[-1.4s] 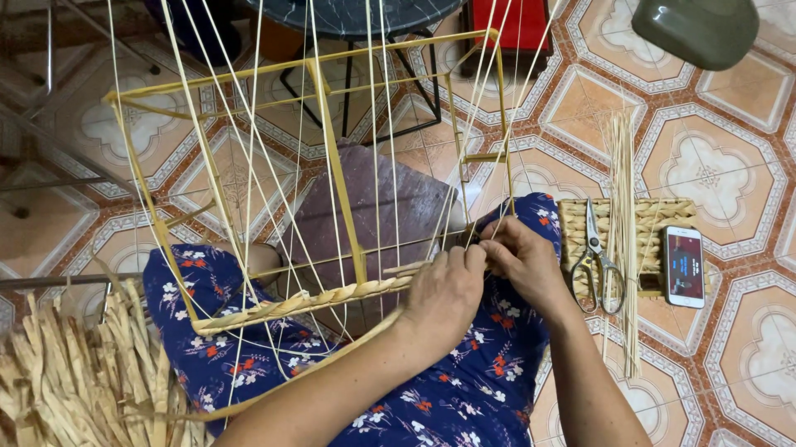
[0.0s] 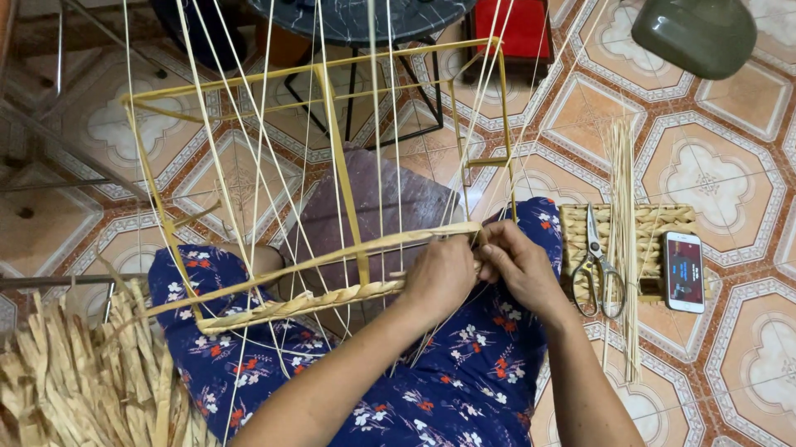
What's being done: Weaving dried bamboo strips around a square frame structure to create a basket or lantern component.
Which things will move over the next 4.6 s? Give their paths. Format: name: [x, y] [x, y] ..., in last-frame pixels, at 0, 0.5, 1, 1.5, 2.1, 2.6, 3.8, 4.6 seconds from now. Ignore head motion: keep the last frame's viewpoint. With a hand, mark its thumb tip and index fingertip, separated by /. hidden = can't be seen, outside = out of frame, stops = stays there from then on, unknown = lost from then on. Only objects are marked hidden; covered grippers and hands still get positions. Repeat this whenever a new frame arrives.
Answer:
long dried weaving strip: [323, 261] [336, 290] [237, 294] [284, 308] [290, 305] [289, 309] [286, 335] [277, 345]
shorter dried weaving strip: [400, 274] [416, 318] [416, 319] [457, 271] [438, 276] [401, 245] [362, 243] [429, 275]
left hand: [470, 240]/[472, 212] [466, 201]/[474, 237] [387, 270]/[349, 195] [474, 313]/[446, 265] [447, 273]/[437, 258] [441, 259]/[440, 257] [464, 285]/[454, 221] [431, 305]/[419, 276]
right hand: [486, 245]/[482, 240] [485, 242]/[478, 243] [468, 252]/[462, 247] [471, 244]/[471, 246] [453, 267]/[448, 253] [462, 252]/[459, 245] [448, 256]/[441, 252] [447, 248]/[447, 243]

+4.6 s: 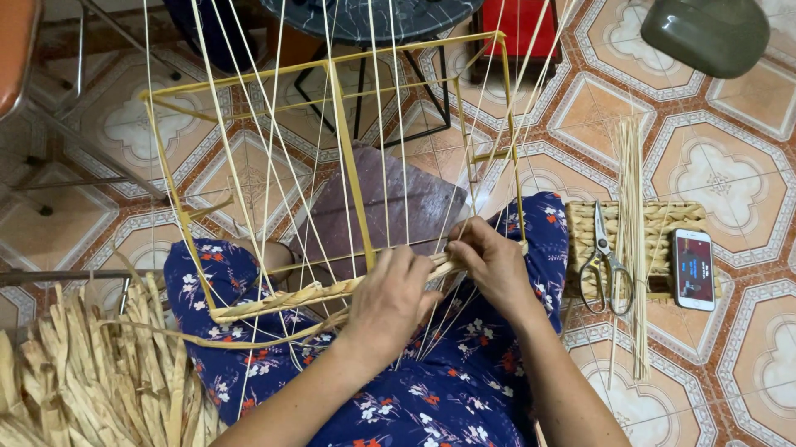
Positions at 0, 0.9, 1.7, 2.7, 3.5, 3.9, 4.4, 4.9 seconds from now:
long dried weaving strip: [286, 339] [286, 341] [317, 173] [304, 224] [268, 242] stops
shorter dried weaving strip: [435, 271] [413, 252] hidden [391, 302] [393, 287] [392, 273] [409, 274] [403, 282]
left hand: [437, 299]/[425, 271] [412, 302]/[414, 284] [441, 232]/[439, 233] [363, 300]/[356, 286] [421, 279]/[416, 264] [436, 338]/[425, 319] [455, 303]/[456, 307] [466, 302]/[474, 307]
right hand: [453, 244]/[453, 239] [453, 264]/[441, 239] [457, 241]/[450, 238] [435, 247]/[436, 247] [487, 226]/[478, 224] [450, 232]/[457, 236] [437, 234]/[440, 232] [481, 224]/[485, 216]

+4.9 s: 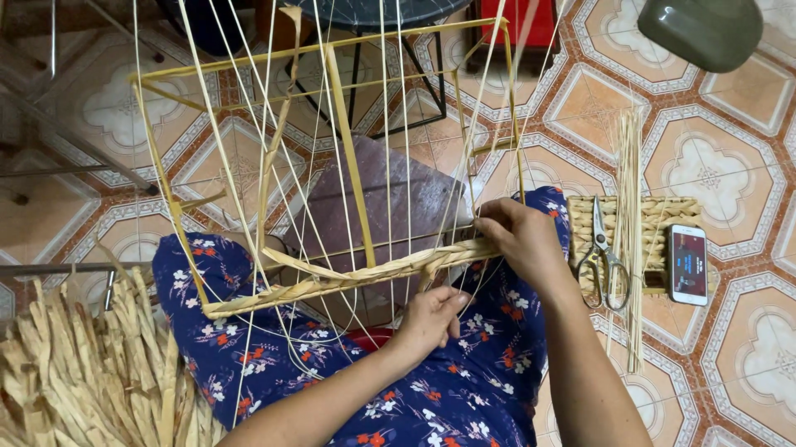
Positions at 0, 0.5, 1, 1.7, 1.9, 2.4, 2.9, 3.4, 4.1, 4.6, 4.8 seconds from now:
long dried weaving strip: [261, 236] [261, 236] [261, 236] [261, 236] [263, 236] [233, 257] [254, 265] [254, 259] [250, 246] [250, 246] [259, 271]
shorter dried weaving strip: [427, 278] [427, 278] [427, 278] [427, 278] [407, 294] [391, 302] hidden hidden [360, 227] [386, 195] [380, 193]
left hand: [464, 298]/[472, 302] [484, 293]/[492, 299] [498, 286]/[509, 295] [434, 320]/[441, 312] [380, 278]/[371, 257] [330, 296]/[329, 289] [428, 260]/[422, 250] [417, 251]/[409, 243] [417, 263]/[410, 242] [413, 232]/[425, 238] [425, 256]/[430, 265]
right hand: [481, 220]/[484, 211] [502, 205]/[498, 202] [473, 218]/[479, 214] [462, 229]/[453, 214] [434, 233]/[432, 223] [434, 231]/[430, 234] [463, 218]/[456, 215] [418, 261]/[420, 252] [427, 242]/[430, 244] [431, 244]/[431, 246] [427, 241]/[424, 244]

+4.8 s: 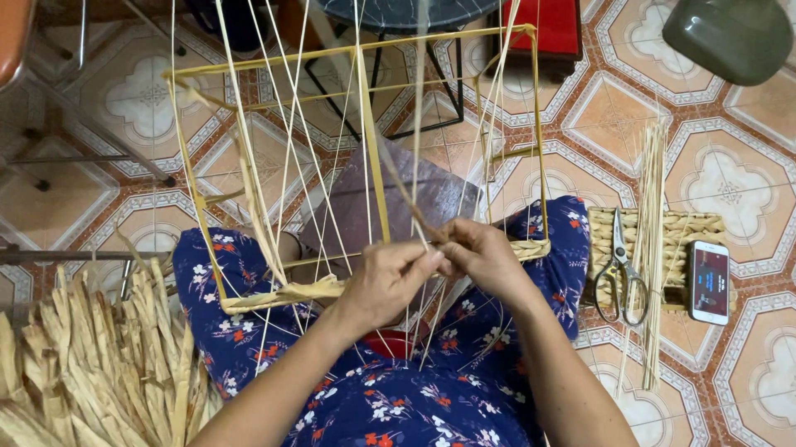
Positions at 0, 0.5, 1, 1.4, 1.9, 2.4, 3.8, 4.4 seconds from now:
yellow rectangular basket frame with thin stakes: [373, 161] [371, 163] [375, 168] [389, 169] [378, 166] [381, 165] [394, 182] [398, 179]
long dried weaving strip: [276, 267] [273, 273] [312, 293] [287, 287] [278, 287] [281, 320] [305, 375] [303, 377]
shorter dried weaving strip: [408, 199] [330, 257] [364, 278] [357, 278] [356, 278] [359, 280] hidden hidden
small thin dried strip: hidden hidden hidden hidden hidden hidden [118, 351] [69, 344]
left hand: [439, 259]/[443, 268] [400, 274]/[407, 246] [314, 273]/[306, 260] [235, 254]/[246, 237] [225, 263]/[181, 250] [394, 314]/[390, 299] [124, 353]/[124, 350] [83, 352]/[91, 350]
right hand: [441, 244]/[437, 247] [432, 261]/[427, 246] [435, 252]/[437, 251] [440, 258]/[441, 258] [435, 250]/[436, 251] [434, 255]/[437, 255] [443, 263]/[441, 260] [443, 264]/[441, 262]

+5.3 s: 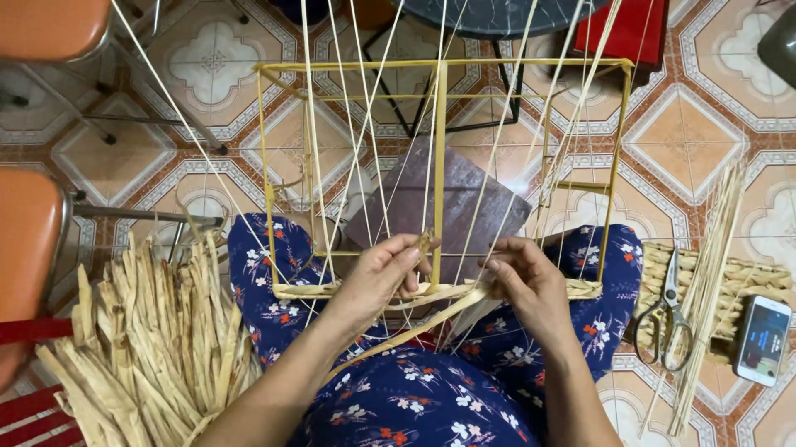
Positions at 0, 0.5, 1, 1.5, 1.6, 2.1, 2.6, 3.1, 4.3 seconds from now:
long dried weaving strip: [398, 338] [317, 365] [327, 331] [336, 321] [334, 321] [393, 264] [363, 290] [313, 225] [304, 281]
small thin dried strip: [427, 241] [405, 257] [405, 257] [407, 255] [405, 255] hidden hidden hidden hidden
left hand: [417, 254]/[434, 247] [465, 284]/[460, 278] [470, 286]/[462, 264] [470, 311]/[461, 283] [443, 299]/[453, 286] [416, 276]/[419, 257] [468, 239]/[462, 247] [213, 246]/[260, 182] [407, 280]/[403, 270]
right hand: [494, 263]/[494, 246] [489, 272]/[489, 268] [491, 309]/[494, 302] [481, 248]/[488, 255] [478, 249]/[485, 254] [455, 279]/[454, 272] [480, 260]/[476, 256] [458, 261]/[456, 262] [439, 291]/[436, 262]

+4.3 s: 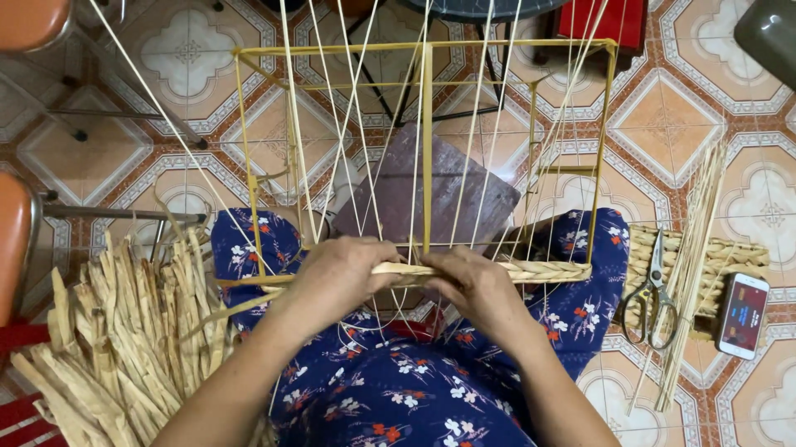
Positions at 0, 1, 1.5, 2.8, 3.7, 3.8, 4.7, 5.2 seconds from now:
long dried weaving strip: [292, 278] [408, 119] [400, 186] [314, 282] [337, 277] [347, 278] [209, 270] [287, 286]
left hand: [398, 275]/[393, 265] [422, 236]/[426, 209] [376, 261]/[390, 252] [421, 294]/[417, 265] [341, 285]/[339, 260] [352, 286]/[343, 261] [384, 266]/[359, 207] [381, 291]/[375, 271]
right hand: [429, 285]/[426, 256] [434, 256]/[434, 252] [464, 243]/[455, 224] [456, 251]/[448, 234] [410, 267]/[406, 249] [411, 253]/[412, 248] [407, 258]/[397, 251] [422, 237]/[415, 239]

